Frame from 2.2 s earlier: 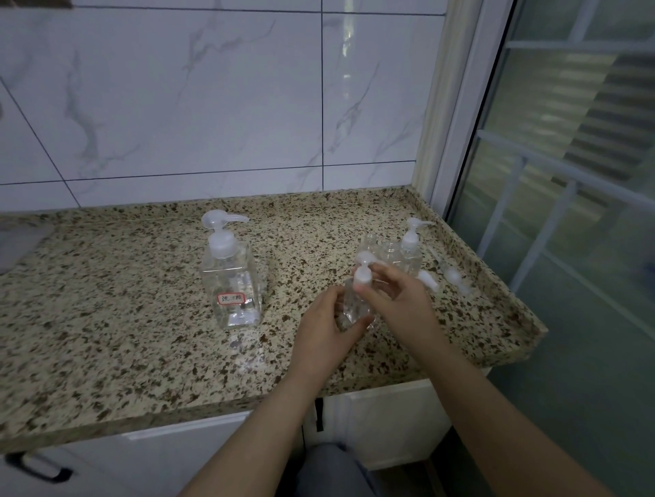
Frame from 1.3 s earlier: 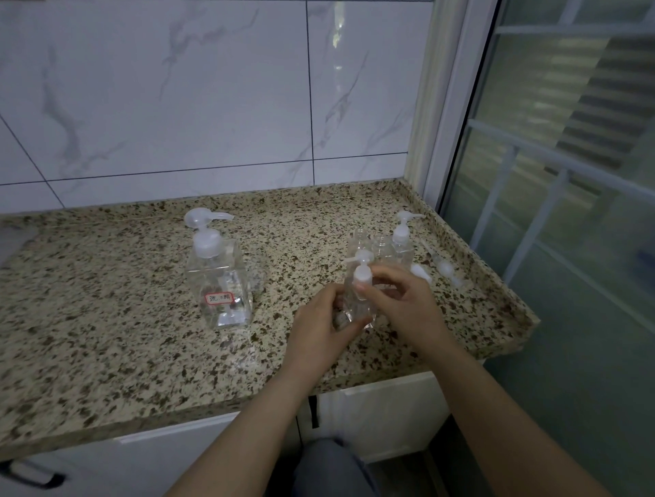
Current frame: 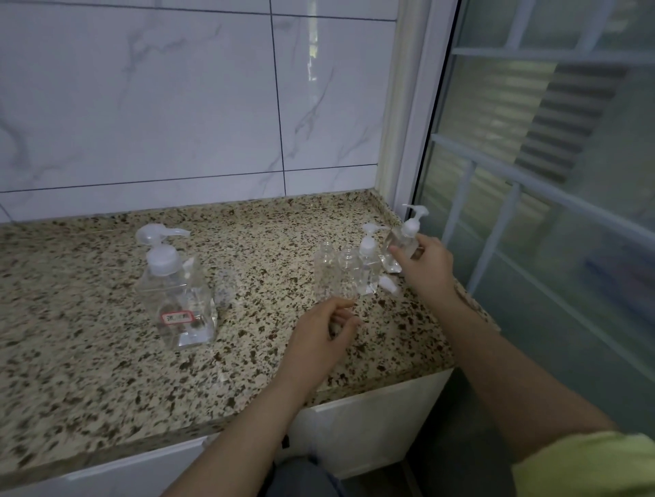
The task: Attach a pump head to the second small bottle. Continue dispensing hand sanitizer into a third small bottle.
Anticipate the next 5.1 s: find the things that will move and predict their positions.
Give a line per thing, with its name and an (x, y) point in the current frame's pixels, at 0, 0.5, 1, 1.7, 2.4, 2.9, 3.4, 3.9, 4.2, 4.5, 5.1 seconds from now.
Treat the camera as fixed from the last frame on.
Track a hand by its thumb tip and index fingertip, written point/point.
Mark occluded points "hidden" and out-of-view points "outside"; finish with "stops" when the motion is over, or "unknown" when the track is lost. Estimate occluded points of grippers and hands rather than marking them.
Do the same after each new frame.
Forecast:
small clear uncapped bottle: (326, 271) (326, 271) (326, 271) (283, 298) (263, 308) (191, 295) (179, 276) (176, 260) (176, 257) (184, 257) (187, 256)
left hand: (358, 318)/(357, 302) (356, 316)/(358, 301) (333, 308)/(343, 310) (273, 305)/(270, 286) (245, 288)/(247, 260) (139, 219)/(163, 217) (148, 184)/(179, 182) (201, 195)/(213, 208) (210, 194)/(218, 216) (209, 191)/(219, 217) (212, 183)/(217, 210)
right hand: (392, 246)/(400, 246) (383, 258)/(392, 256) (383, 248)/(379, 236) (281, 282)/(284, 249) (269, 299)/(271, 262) (213, 284)/(220, 245) (199, 277)/(207, 241) (196, 270)/(201, 234) (192, 268)/(204, 231) (206, 273)/(216, 232) (202, 273)/(213, 234)

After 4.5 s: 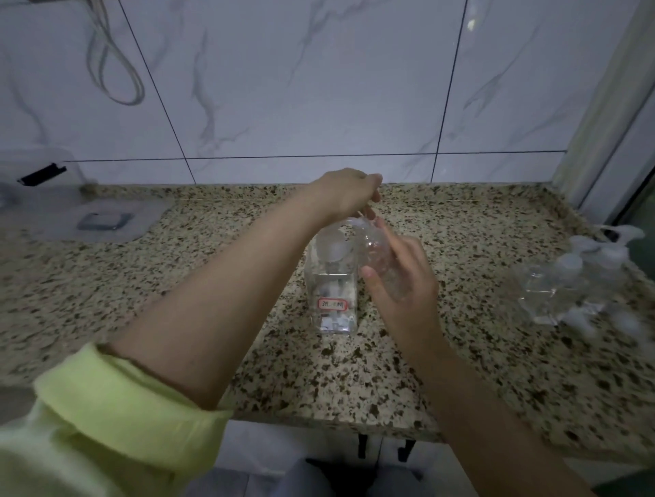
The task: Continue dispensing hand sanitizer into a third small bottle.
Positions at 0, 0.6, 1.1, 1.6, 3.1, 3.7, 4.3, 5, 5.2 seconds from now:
right hand: (366, 265)/(382, 220) (363, 264)/(379, 222) (363, 267)/(377, 228) (363, 268)/(377, 231) (363, 271)/(382, 240) stops

